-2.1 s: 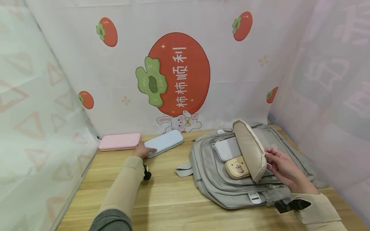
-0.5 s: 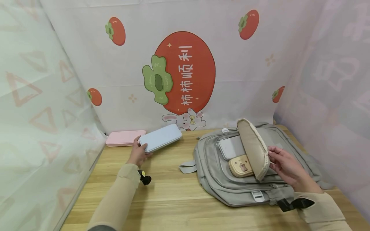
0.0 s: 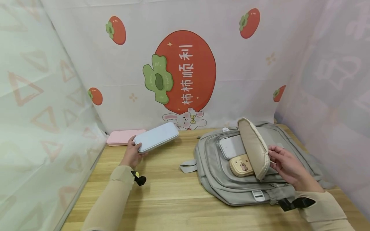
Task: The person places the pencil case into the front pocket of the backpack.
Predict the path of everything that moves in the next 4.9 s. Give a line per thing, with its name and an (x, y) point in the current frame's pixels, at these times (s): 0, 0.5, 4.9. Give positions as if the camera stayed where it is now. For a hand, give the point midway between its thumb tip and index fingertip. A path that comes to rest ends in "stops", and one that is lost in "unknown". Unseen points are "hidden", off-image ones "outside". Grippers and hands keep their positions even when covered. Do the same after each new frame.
light blue pencil case: (156, 137) (157, 136) (218, 156)
left hand: (137, 140) (138, 139) (197, 150)

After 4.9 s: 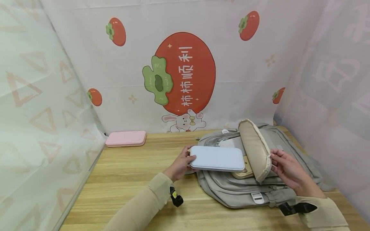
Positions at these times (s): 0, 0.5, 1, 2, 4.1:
light blue pencil case: (217, 158) (223, 160) (226, 162) (239, 160) (231, 166)
gray backpack: hidden hidden hidden (254, 166) (245, 170)
left hand: (196, 151) (200, 156) (206, 159) (231, 157) (163, 149)

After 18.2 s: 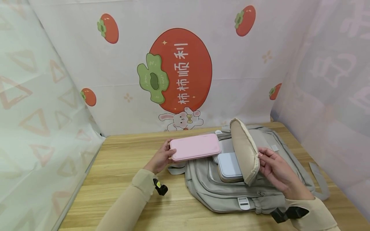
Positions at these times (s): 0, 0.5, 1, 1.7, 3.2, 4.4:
pink pencil case: (195, 147) (203, 148) (211, 147) (218, 149) (226, 149) (233, 145)
gray backpack: hidden hidden (249, 170) (249, 170) (255, 168) (262, 165)
left hand: (176, 145) (184, 146) (193, 146) (205, 147) (223, 147) (230, 145)

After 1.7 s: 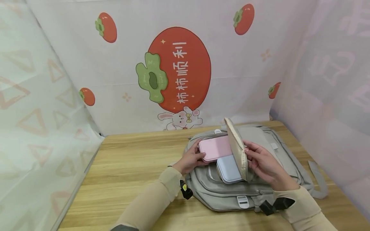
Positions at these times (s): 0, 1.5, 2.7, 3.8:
pink pencil case: (217, 148) (225, 148) (232, 144) hidden
gray backpack: (247, 169) (254, 167) (261, 164) (268, 164)
left hand: (204, 147) (222, 147) (229, 144) (171, 146)
right hand: (243, 146) (235, 144) (240, 137) (197, 153)

